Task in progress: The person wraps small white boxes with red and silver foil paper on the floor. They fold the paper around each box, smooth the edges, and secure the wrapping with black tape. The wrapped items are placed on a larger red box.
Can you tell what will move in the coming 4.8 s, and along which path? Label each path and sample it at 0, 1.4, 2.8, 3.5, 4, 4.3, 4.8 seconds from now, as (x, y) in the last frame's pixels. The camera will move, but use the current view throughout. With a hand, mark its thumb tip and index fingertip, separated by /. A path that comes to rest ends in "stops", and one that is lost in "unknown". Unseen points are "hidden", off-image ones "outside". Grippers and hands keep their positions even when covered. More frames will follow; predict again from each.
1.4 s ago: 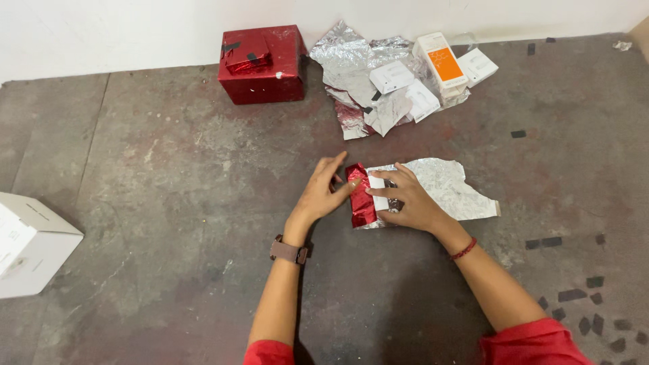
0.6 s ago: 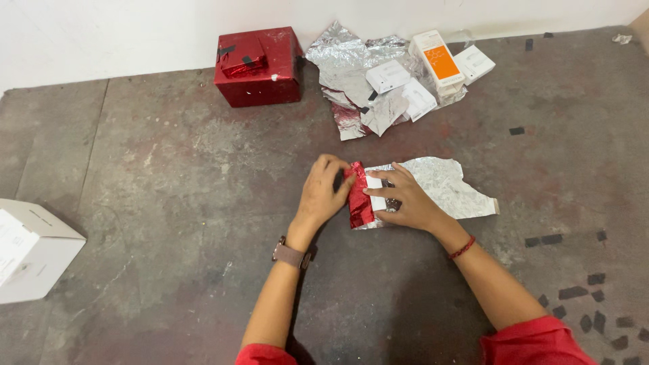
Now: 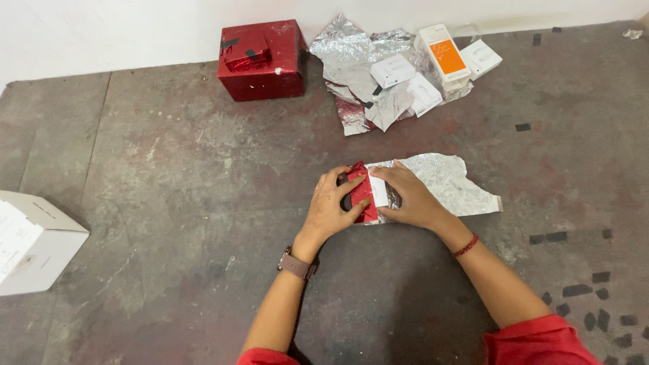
small white box: (376, 190) (378, 186) (385, 194) (386, 200) (385, 203) stops
red and silver foil sheet: (423, 187) (415, 172) (394, 172) stops
left hand: (366, 203)/(362, 177) (365, 201)/(363, 179) (366, 208)/(359, 201) (385, 218)/(381, 186) (385, 218)/(381, 199) stops
right hand: (378, 209)/(372, 173) (388, 221)/(379, 216) (394, 204)/(382, 184) (395, 212)/(382, 192) (393, 213)/(390, 190) (421, 228)/(437, 221) (427, 222)/(429, 216)

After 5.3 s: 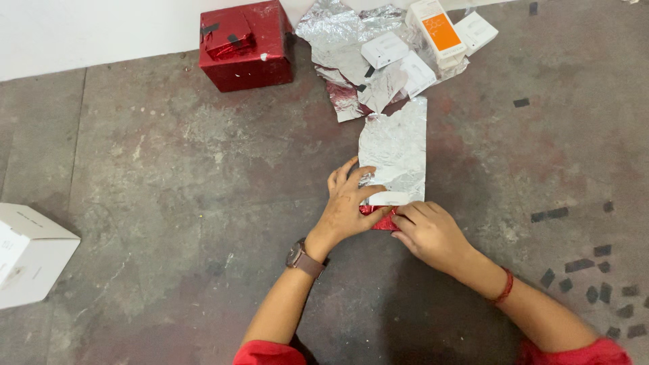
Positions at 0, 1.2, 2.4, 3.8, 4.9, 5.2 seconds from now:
red and silver foil sheet: (393, 165) (398, 174) (395, 225) (386, 190) (387, 196) (386, 200)
left hand: (387, 210)/(384, 193) (388, 211)/(382, 194) (379, 205)/(382, 193) (376, 203)/(376, 184) (374, 191)/(371, 177) (371, 194)/(366, 189)
right hand: (395, 237)/(395, 220) (412, 149)/(422, 144) (416, 229)/(404, 214) (404, 193)/(393, 183) (399, 192)/(395, 184) (398, 193)/(395, 189)

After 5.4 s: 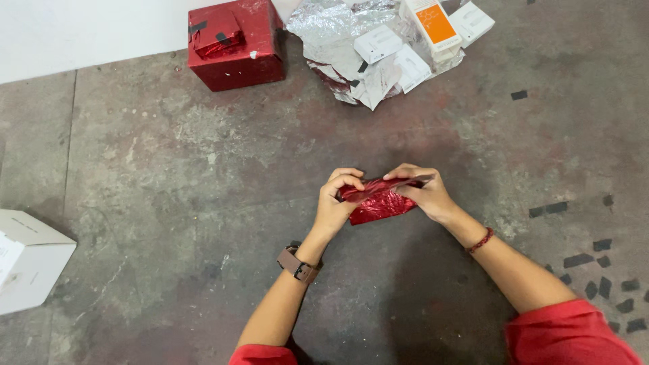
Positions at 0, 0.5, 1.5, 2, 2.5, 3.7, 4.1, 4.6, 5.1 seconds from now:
left hand: (367, 197)/(362, 187) (366, 193)/(362, 180) (351, 187)/(355, 183) (368, 200)/(362, 171) (374, 201)/(346, 160) (369, 195)/(366, 186) (367, 191)/(364, 184) (374, 200)/(372, 191) (374, 197)/(371, 187)
right hand: (397, 191)/(390, 180) (392, 181)/(390, 177) (394, 201)/(387, 183) (390, 201)/(394, 184) (392, 199)/(392, 187) (388, 201)/(386, 186) (386, 198)/(384, 181) (396, 178)/(395, 176) (391, 196)/(389, 189)

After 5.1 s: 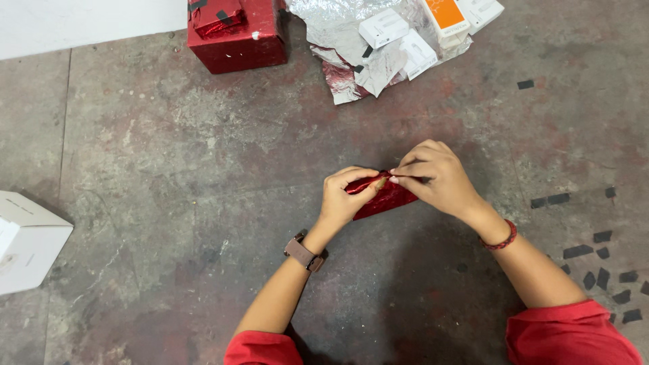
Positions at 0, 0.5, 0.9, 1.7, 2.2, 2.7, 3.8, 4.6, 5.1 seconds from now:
red and silver foil sheet: (383, 194) (378, 193) (372, 191) (378, 187) (376, 187) stops
left hand: (379, 182)/(376, 172) (373, 172)/(369, 166) (358, 164)/(352, 157) (387, 198)/(384, 173) (383, 197)/(385, 174) (382, 202)/(379, 169) (381, 206)/(377, 168) (388, 206)/(379, 171) (388, 207)/(379, 172)
right hand: (397, 181)/(395, 173) (392, 185)/(386, 172) (377, 218)/(385, 176) (383, 212)/(387, 186) (382, 209)/(389, 189) (386, 210)/(384, 184) (396, 174)/(391, 171) (565, 251)/(569, 234) (556, 265)/(559, 258)

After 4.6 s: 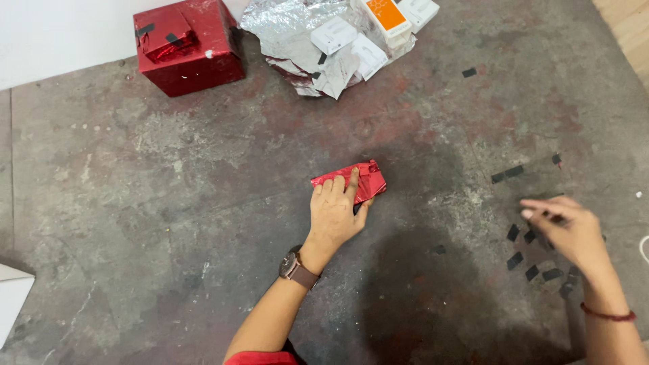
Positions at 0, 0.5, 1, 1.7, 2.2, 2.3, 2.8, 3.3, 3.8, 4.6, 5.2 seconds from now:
red and silver foil sheet: (351, 184) (351, 184) (351, 185) (350, 184) (350, 181) (350, 182) (352, 184) (352, 183) (341, 169) (344, 171) (344, 154)
piece of black tape: (513, 232) (516, 236) (415, 202) (354, 169) hidden hidden hidden hidden (353, 161) hidden hidden
left hand: (369, 201)/(355, 169) (369, 202)/(355, 171) (372, 201)/(353, 169) (371, 198)/(357, 173) (370, 198)/(357, 168) (369, 199)/(358, 167) (374, 202)/(358, 167) (370, 206)/(357, 166) (360, 188)/(363, 171) (337, 169)/(287, 154) (341, 158)/(338, 145)
right hand: (527, 215)/(528, 200) (523, 229)/(524, 222) (421, 203)/(417, 191) (361, 177)/(363, 174) (369, 189)/(363, 176) (364, 193)/(363, 180) (365, 203)/(366, 184) (362, 210)/(366, 182) (369, 170)/(364, 147) (353, 172)/(357, 150) (352, 167)/(357, 140)

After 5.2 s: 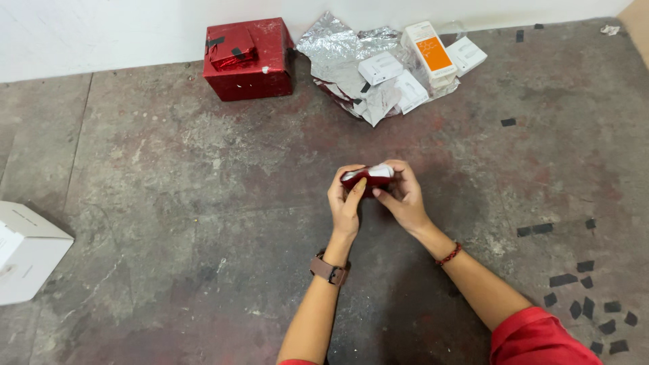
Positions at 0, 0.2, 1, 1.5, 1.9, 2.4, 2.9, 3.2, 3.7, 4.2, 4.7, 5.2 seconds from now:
red and silver foil sheet: (368, 178) (377, 181) (381, 189) (378, 191) (378, 190) (379, 190) (375, 185) stops
left hand: (364, 181)/(364, 169) (373, 183)/(370, 170) (366, 186)/(370, 176) (370, 188)/(367, 172) (367, 185)/(372, 179) (375, 187)/(375, 179) (371, 183)/(367, 174) (370, 182)/(356, 169) (371, 183)/(355, 170) (373, 181)/(354, 179) (372, 183)/(367, 182) (366, 186)/(353, 168)
right hand: (373, 191)/(383, 167) (378, 193)/(381, 167) (383, 186)/(378, 180) (382, 187)/(378, 184) (384, 187)/(379, 184) (384, 185)/(379, 183) (388, 183)/(400, 178) (386, 186)/(391, 182) (387, 182)/(392, 176) (386, 177)/(385, 171) stops

